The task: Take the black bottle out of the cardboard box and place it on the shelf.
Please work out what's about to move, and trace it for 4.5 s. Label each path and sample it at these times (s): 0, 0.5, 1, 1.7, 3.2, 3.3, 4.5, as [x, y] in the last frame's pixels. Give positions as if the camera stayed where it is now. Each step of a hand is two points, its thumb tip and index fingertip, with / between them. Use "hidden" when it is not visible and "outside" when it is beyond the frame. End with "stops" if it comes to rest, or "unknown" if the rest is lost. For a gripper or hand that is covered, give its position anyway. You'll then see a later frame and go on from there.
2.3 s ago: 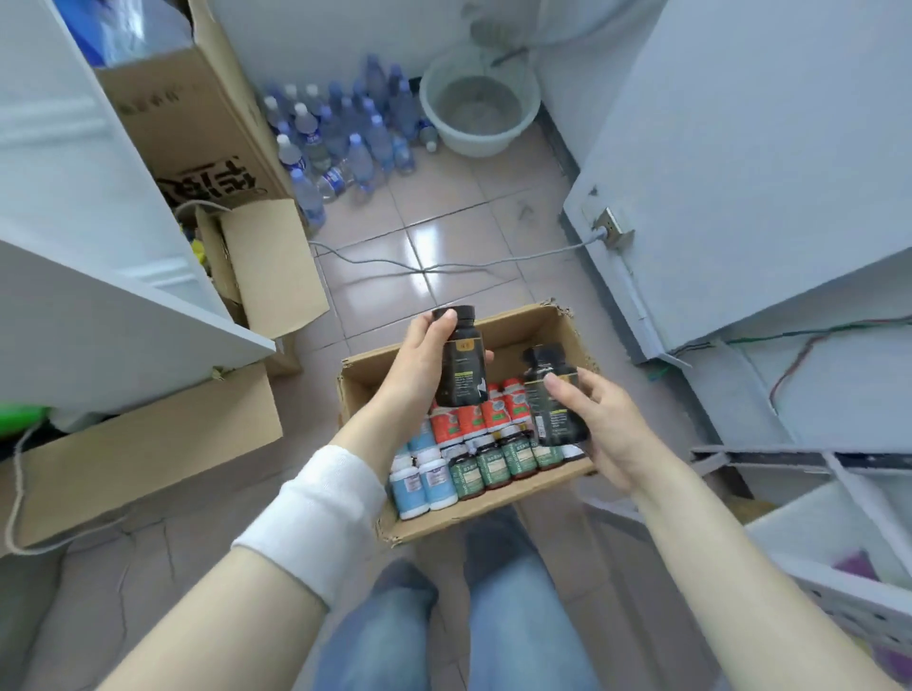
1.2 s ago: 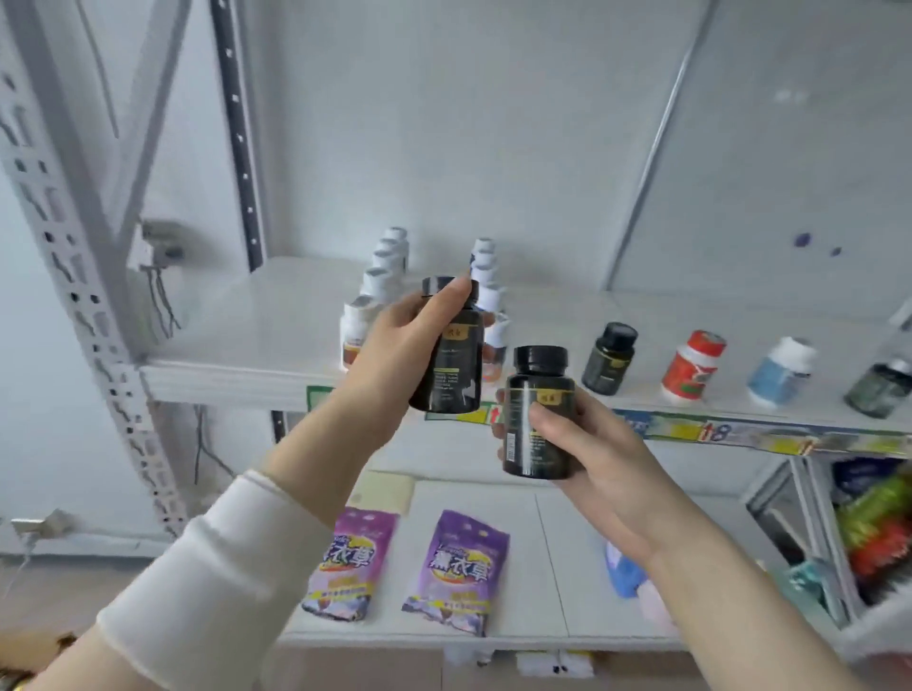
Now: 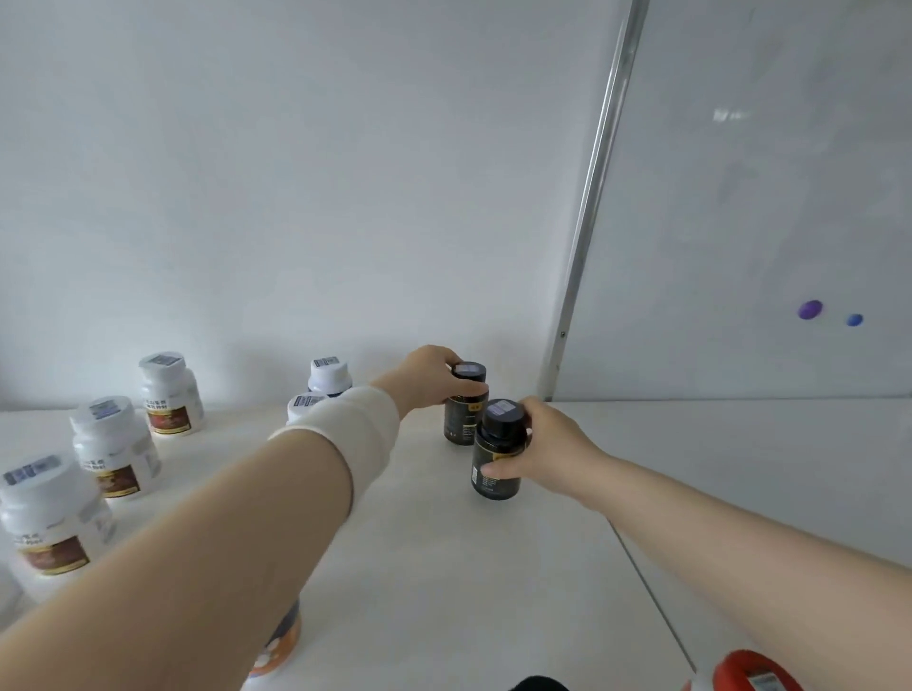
black bottle with gold label: [465, 405] [465, 388] [465, 375] stops
black bottle with gold label: [499, 450] [478, 430] [479, 414] stops
left hand: [485, 386]/[469, 377] [484, 380]/[469, 366] [478, 360]/[452, 338] outside outside outside outside
right hand: [476, 467]/[497, 418] [460, 442]/[485, 402] [474, 429]/[506, 376] outside/[18, 574] outside outside outside

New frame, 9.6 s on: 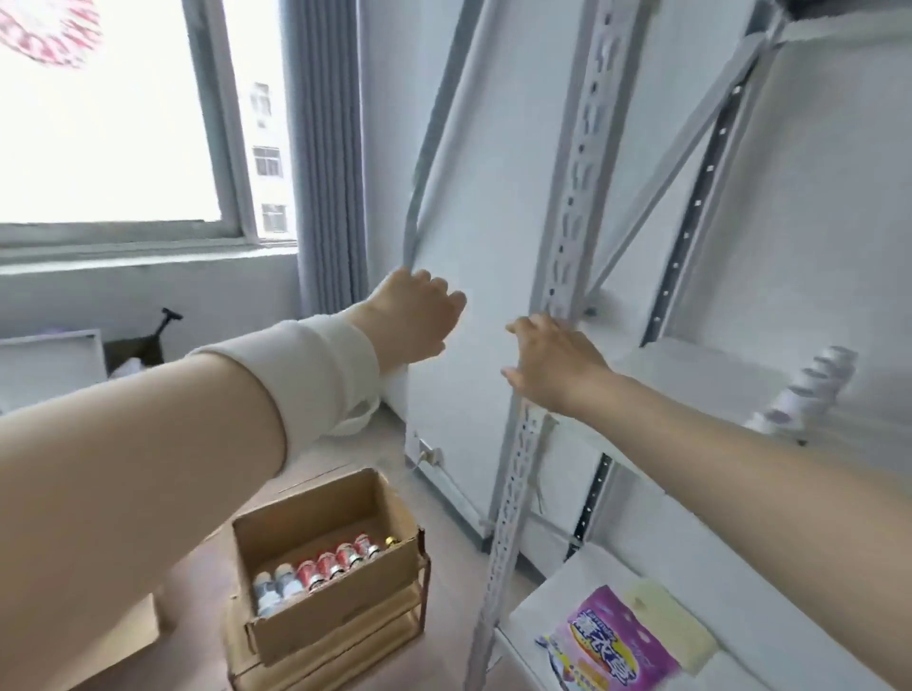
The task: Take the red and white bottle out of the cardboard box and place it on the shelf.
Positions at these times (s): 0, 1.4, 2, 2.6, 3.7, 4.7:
red and white bottle: [306, 462] [306, 462] [331, 515] [296, 366] outside outside
red and white bottle: hidden [356, 546] [360, 535] [364, 440] outside outside
left hand: [446, 332]/[450, 295] [332, 537]/[326, 537] [331, 518]/[330, 518] [309, 411]/[322, 426] outside outside
right hand: [502, 362]/[514, 324] [349, 554]/[364, 547] [351, 542]/[365, 540] [355, 449]/[369, 453] outside outside

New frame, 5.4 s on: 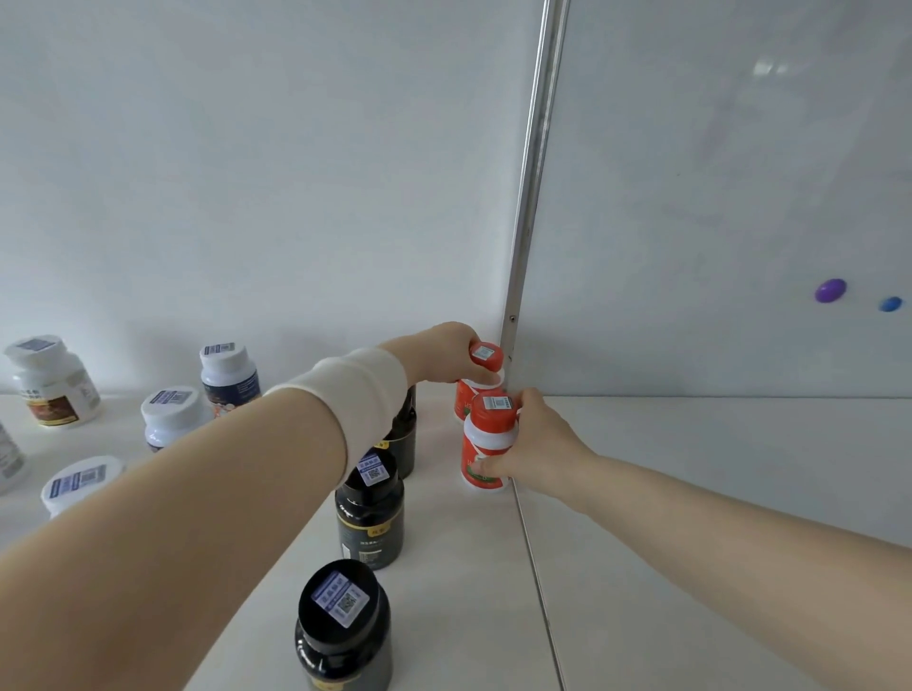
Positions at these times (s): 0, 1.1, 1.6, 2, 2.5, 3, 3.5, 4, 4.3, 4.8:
left hand: [500, 377]/[482, 356] outside unknown
right hand: [465, 462]/[497, 397] outside/[156, 518] unknown

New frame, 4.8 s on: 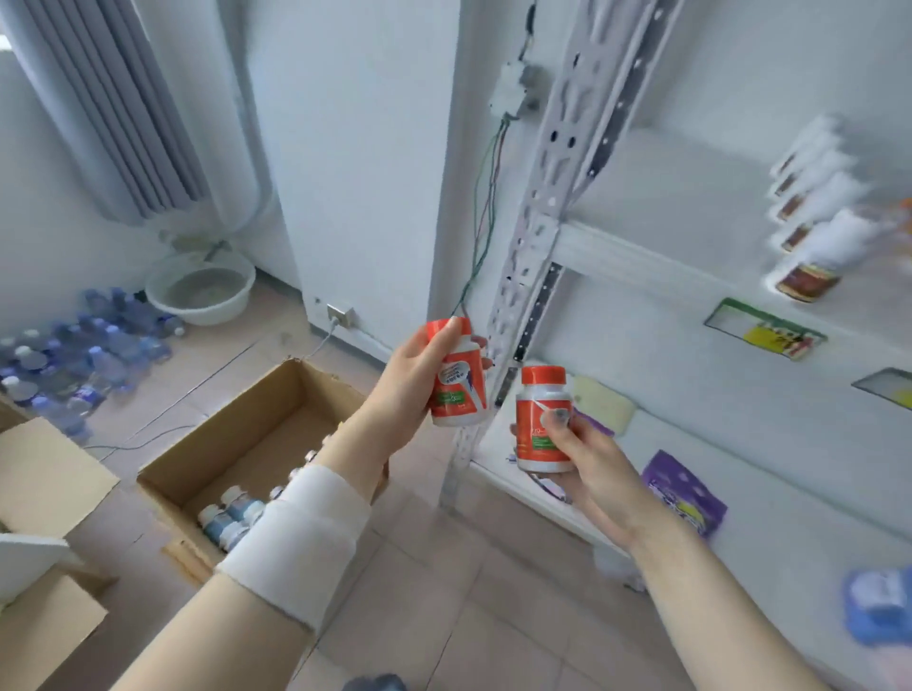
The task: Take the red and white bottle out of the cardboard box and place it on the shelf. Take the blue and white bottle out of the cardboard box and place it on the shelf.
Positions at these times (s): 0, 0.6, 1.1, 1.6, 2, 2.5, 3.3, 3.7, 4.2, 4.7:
red and white bottle: [456, 373] outside outside outside outside outside outside stops
red and white bottle: [544, 419] outside outside outside outside outside hidden hidden hidden hidden
left hand: [458, 321]/[469, 329] outside outside outside outside outside outside [224, 450]/[198, 378] [185, 515]/[177, 504] [211, 489]/[207, 481]
right hand: [538, 410]/[520, 414] outside outside outside outside outside outside [353, 398]/[340, 323] [255, 472]/[250, 444] [245, 485]/[258, 473]

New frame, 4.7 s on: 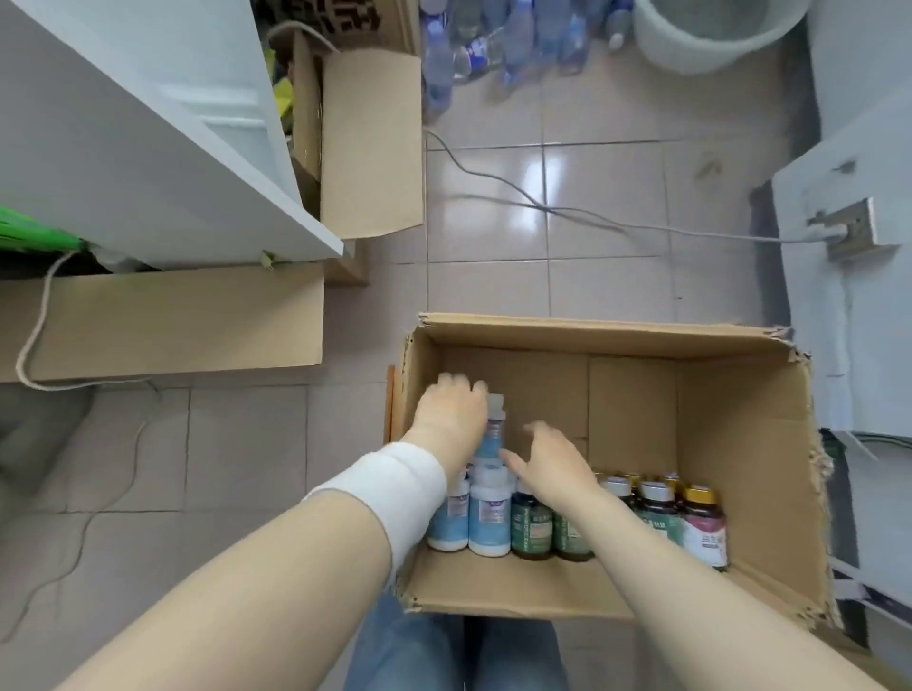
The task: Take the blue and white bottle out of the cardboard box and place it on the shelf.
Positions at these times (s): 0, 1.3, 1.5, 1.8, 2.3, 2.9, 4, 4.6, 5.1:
blue and white bottle: hidden [523, 407] [585, 429] outside hidden hidden hidden hidden hidden
blue and white bottle: [490, 427] [591, 420] [708, 469] outside hidden hidden hidden hidden hidden
left hand: [463, 413]/[470, 383] [536, 389]/[519, 360] [585, 381]/[585, 349] outside/[844, 644] unknown
right hand: [500, 447]/[525, 426] [573, 427]/[589, 423] [678, 478]/[691, 461] outside unknown

